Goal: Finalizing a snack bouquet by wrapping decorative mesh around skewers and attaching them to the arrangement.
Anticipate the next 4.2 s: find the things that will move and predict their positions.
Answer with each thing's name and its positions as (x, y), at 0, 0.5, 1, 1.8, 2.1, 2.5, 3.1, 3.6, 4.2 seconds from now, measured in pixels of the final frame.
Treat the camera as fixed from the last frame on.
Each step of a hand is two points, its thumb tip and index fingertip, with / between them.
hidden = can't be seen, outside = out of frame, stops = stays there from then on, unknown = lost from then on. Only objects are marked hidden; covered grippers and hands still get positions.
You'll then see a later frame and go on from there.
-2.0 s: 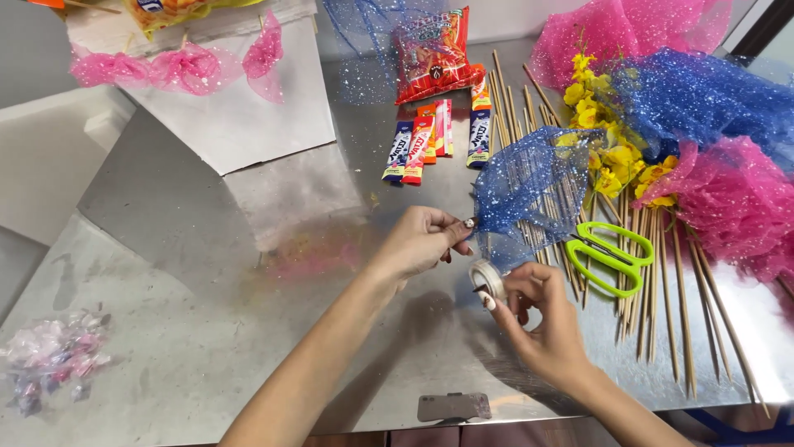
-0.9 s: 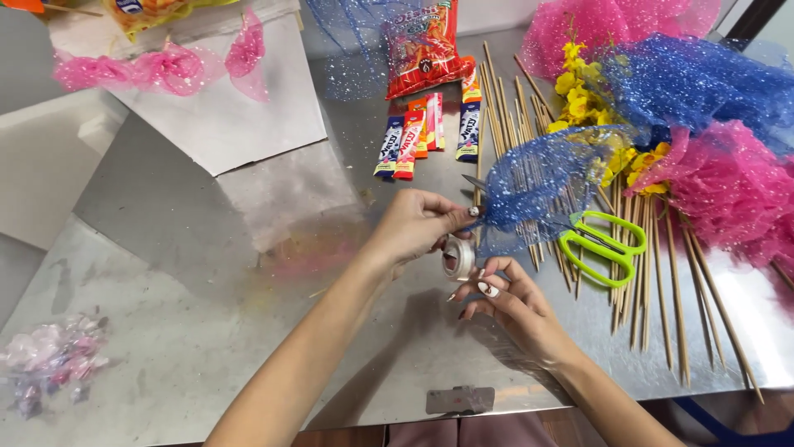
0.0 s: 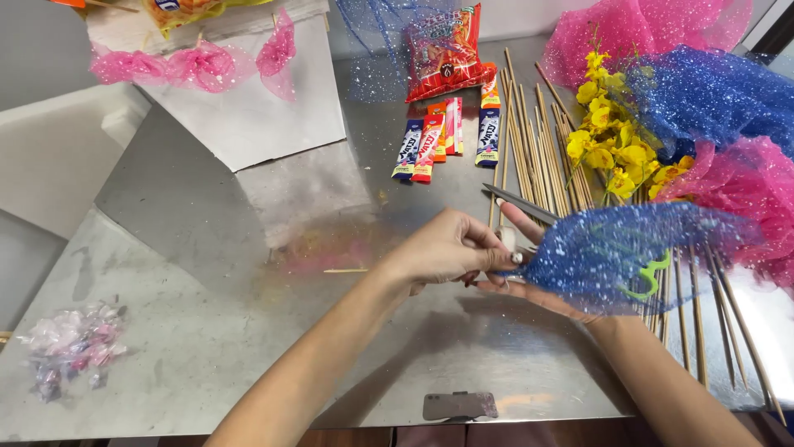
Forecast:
blue glitter mesh on a wooden skewer: (614, 255) (624, 319) (633, 307) (615, 171) (631, 147) (609, 135) (606, 138) (602, 142) (549, 115)
small roll of clear tape: (507, 242) (528, 265) (547, 276) (557, 210) (568, 201) (560, 214) (557, 257) (538, 262) (475, 216)
left hand: (517, 258)/(510, 263) (522, 309)/(502, 279) (518, 302)/(522, 294) (513, 216)/(519, 219) (514, 208)/(520, 216) (512, 211)/(523, 214) (500, 219)/(520, 215) (513, 193)/(513, 219) (473, 180)/(469, 194)
right hand: (564, 230)/(511, 192) (604, 207)/(520, 225) (636, 193)/(538, 241) (568, 220)/(555, 191) (577, 210)/(569, 174) (568, 225)/(566, 189) (550, 261)/(532, 202) (531, 268)/(511, 211) (529, 285)/(514, 245)

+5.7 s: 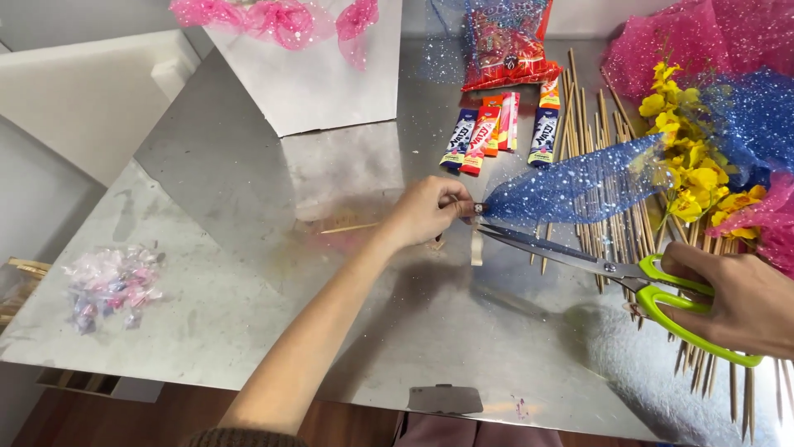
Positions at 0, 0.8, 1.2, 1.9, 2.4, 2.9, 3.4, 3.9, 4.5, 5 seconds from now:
blue glitter mesh on a wooden skewer: (564, 189) (580, 202) (587, 198) (551, 146) (555, 118) (580, 124) (579, 140) (598, 142) (599, 143) (632, 152)
small roll of clear tape: (476, 246) (489, 254) (494, 257) (453, 251) stops
green-handled scissors: (639, 277) (636, 276) (644, 271) (620, 258) (597, 251) (646, 239) stops
left hand: (472, 206)/(471, 217) (486, 214)/(481, 220) (494, 213)/(491, 218) (495, 183)/(500, 200) (520, 203)/(520, 204) (547, 216)/(542, 222) (541, 217)/(546, 227) (545, 222)/(545, 237) (531, 213)/(537, 230) (533, 210)/(551, 228)
right hand: (662, 309)/(676, 288) (658, 300)/(663, 285) (666, 294)/(660, 267) (615, 284)/(644, 275) (592, 276)/(607, 260) (563, 219)/(568, 230) (555, 225)/(555, 241) (562, 234)/(566, 249) (549, 222)/(557, 239) (548, 215)/(560, 232)

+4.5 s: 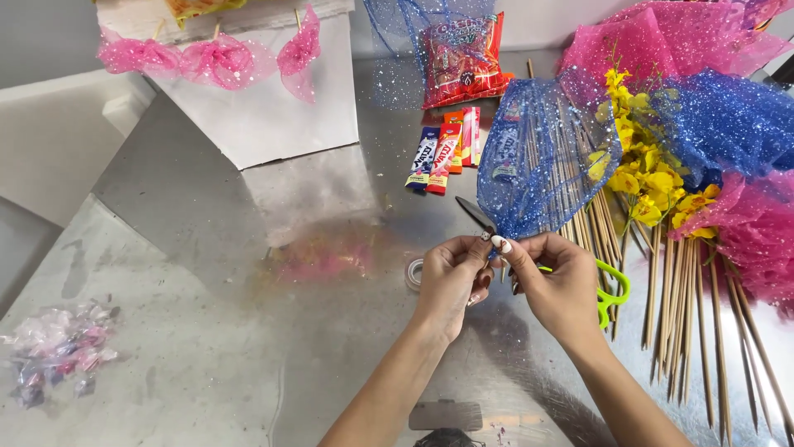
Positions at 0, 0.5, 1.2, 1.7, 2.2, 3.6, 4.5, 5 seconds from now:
blue glitter mesh on a wooden skewer: (543, 161) (574, 170) (586, 178) (531, 177) (535, 213) (528, 264) (430, 148) (190, 135)
left hand: (486, 234)/(493, 251) (486, 233)/(505, 250) (518, 278)/(519, 273) (510, 294)/(514, 288) (487, 297)/(484, 260) (442, 297)/(461, 294) (407, 245)/(412, 230) (274, 228)/(277, 218)
right hand: (503, 243)/(513, 259) (501, 236)/(516, 252) (513, 262)/(523, 269) (648, 239)/(534, 199) (564, 229)/(559, 209) (608, 88)/(583, 68) (660, 87)/(607, 88) (378, 316)/(368, 288)

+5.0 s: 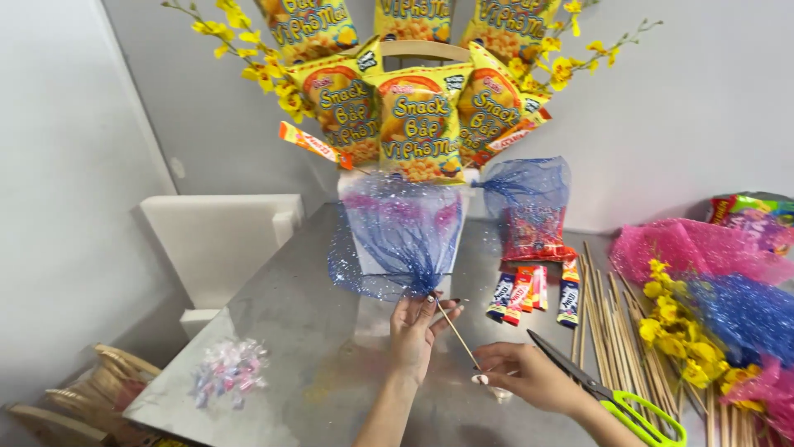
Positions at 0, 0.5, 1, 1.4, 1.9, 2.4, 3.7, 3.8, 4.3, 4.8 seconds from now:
blue glitter mesh on a wooden skewer: (399, 242) (282, 220) (194, 199) (193, 190) (204, 183) (211, 184) (222, 186) (227, 191) (242, 190) (257, 183)
left hand: (432, 300)/(432, 296) (342, 266)/(342, 263) (264, 213)/(262, 215) (259, 198)/(259, 199) (263, 195)/(262, 193) (270, 193)/(268, 192) (282, 194)/(286, 196) (284, 197)/(287, 199) (297, 198)/(297, 200) (310, 190)/(311, 193)
right hand: (481, 378)/(472, 359) (410, 306)/(401, 303) (459, 274)/(457, 272) (479, 246)/(477, 234) (459, 220)/(461, 210) (453, 227)/(465, 214) (456, 224)/(475, 208) (455, 223)/(477, 210) (455, 225)/(475, 211) (466, 230)/(470, 222)

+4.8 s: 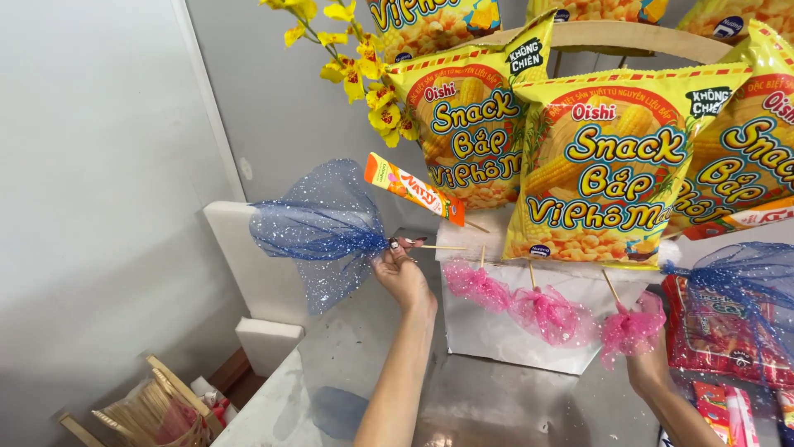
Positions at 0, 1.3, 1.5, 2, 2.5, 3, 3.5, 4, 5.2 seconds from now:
blue glitter mesh on a wooden skewer: (323, 232) (331, 249) (331, 249) (337, 236) (343, 239) (342, 246) (345, 243) (351, 240) (367, 247)
left hand: (394, 240)/(395, 244) (303, 292)/(313, 284) (331, 289)/(312, 275) (358, 273)/(349, 244) (361, 273)/(352, 251) (344, 249)/(345, 259) (346, 244)/(348, 254) (352, 239)/(354, 251) (366, 253)/(370, 265)
right hand: (620, 319)/(624, 303) (626, 321)/(635, 295) (623, 320)/(634, 292) (627, 319)/(635, 289) (655, 306)/(643, 278) (619, 303)/(622, 304) (610, 303)/(615, 303) (610, 307)/(616, 305) (601, 312)/(610, 309)

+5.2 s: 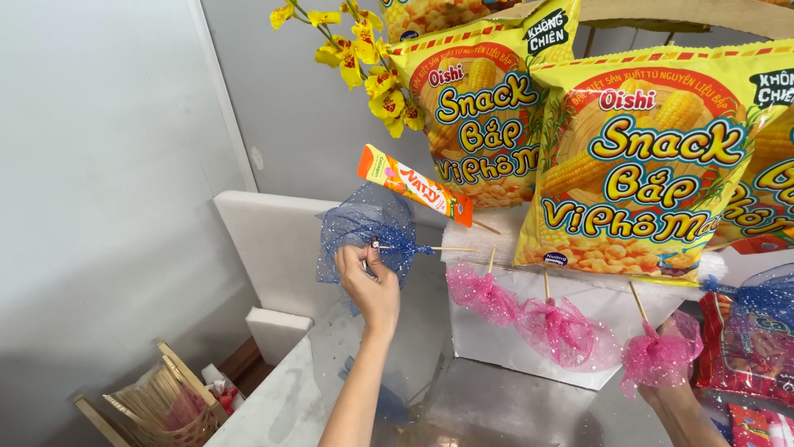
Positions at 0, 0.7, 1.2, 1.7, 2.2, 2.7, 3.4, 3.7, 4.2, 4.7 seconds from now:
blue glitter mesh on a wooden skewer: (370, 242) (370, 242) (375, 242) (377, 243) (379, 244) (368, 255) (358, 241) (361, 248) (361, 253) (364, 266)
left hand: (369, 249)/(372, 262) (373, 248)/(377, 263) (377, 247)/(380, 262) (380, 246)/(383, 260) (382, 248)/(384, 261) (307, 201)/(318, 235) (314, 183)/(328, 196) (329, 200)/(322, 205) (345, 206)/(357, 175) (367, 187)/(351, 204)
right hand: (629, 323)/(639, 320) (622, 325)/(634, 321) (619, 327)/(631, 322) (614, 329)/(627, 323) (624, 332)/(638, 327) (658, 316)/(640, 304) (567, 385)/(570, 376) (399, 325)/(408, 287) (392, 277)/(394, 274) (393, 284)/(398, 276)

